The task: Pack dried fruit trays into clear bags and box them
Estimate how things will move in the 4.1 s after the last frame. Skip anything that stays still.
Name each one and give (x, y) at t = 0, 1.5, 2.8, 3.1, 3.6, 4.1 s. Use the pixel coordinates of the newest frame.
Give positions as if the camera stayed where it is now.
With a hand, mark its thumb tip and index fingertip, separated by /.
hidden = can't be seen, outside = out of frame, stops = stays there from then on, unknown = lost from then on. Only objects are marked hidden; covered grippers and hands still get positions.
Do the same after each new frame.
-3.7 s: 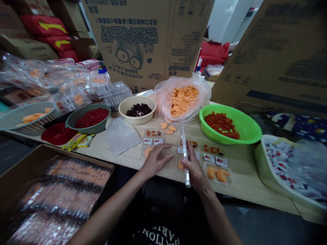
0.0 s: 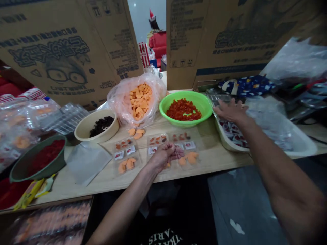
left hand: (178, 145)/(172, 149) (179, 168)/(178, 156) (150, 158)/(147, 145) (134, 166)/(131, 152) (137, 166)/(133, 152) (139, 183)/(135, 160)

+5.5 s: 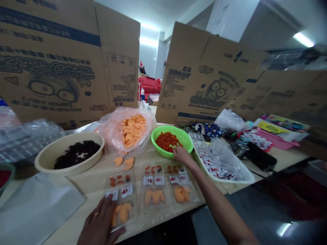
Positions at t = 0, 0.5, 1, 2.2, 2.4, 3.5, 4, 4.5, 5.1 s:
clear tray of dried fruit: (121, 199) (111, 197) (111, 197) (111, 197) (111, 197) (111, 197) outside outside (114, 230)
clear plastic bag: hidden (28, 212) (39, 209) (33, 213) (33, 213) (73, 204) (77, 217) (95, 205) (97, 206)
left hand: (116, 226)/(113, 204) (59, 200)/(58, 195) (48, 218)/(45, 212) (35, 239)/(41, 236) (34, 237)/(40, 235) (90, 230)/(103, 198) outside/(73, 209) (69, 241)/(90, 209) outside/(107, 212)

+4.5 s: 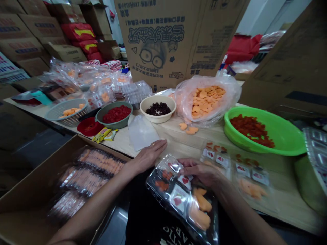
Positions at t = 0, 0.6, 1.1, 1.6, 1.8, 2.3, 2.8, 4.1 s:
clear tray of dried fruit: (183, 197) (177, 167) (173, 158) (168, 142) (174, 142) stops
clear tray of dried fruit: (215, 159) (215, 159) (215, 159) (215, 159) (215, 159) (214, 161) (213, 156) (155, 173)
clear plastic bag: (171, 144) (171, 146) (172, 151) (169, 142) (174, 142) stops
left hand: (156, 154)/(169, 145) (158, 164)/(177, 153) (172, 181)/(176, 169) (164, 159)/(167, 154) (168, 157)/(172, 158) (200, 180)/(210, 169) (170, 157)/(175, 153) (129, 148)/(135, 142)
right hand: (181, 173)/(174, 169) (181, 154)/(179, 145) (179, 147)/(176, 144) (173, 164)/(166, 165) (176, 167)/(169, 167) (227, 164)/(228, 161) (218, 157)/(219, 154) (155, 165)/(156, 160)

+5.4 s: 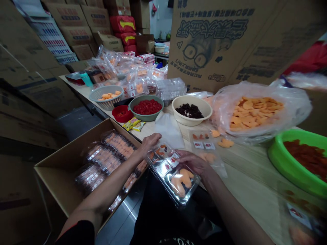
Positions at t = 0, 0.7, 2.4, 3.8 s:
clear tray of dried fruit: (173, 173) (180, 162) (168, 151) (173, 143)
left hand: (159, 141)/(161, 140) (154, 142)/(165, 133) (161, 134)/(158, 135) (167, 161)/(169, 153)
right hand: (177, 162)/(170, 155) (183, 154)/(177, 147) (175, 143)/(178, 132) (168, 162)/(161, 154)

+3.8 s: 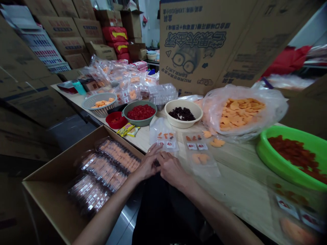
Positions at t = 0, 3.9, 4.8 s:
clear tray of dried fruit: (296, 212) hidden (301, 222)
clear plastic bag: hidden (160, 137) (166, 143)
left hand: (162, 164)/(164, 156) (82, 168)/(76, 170) unknown

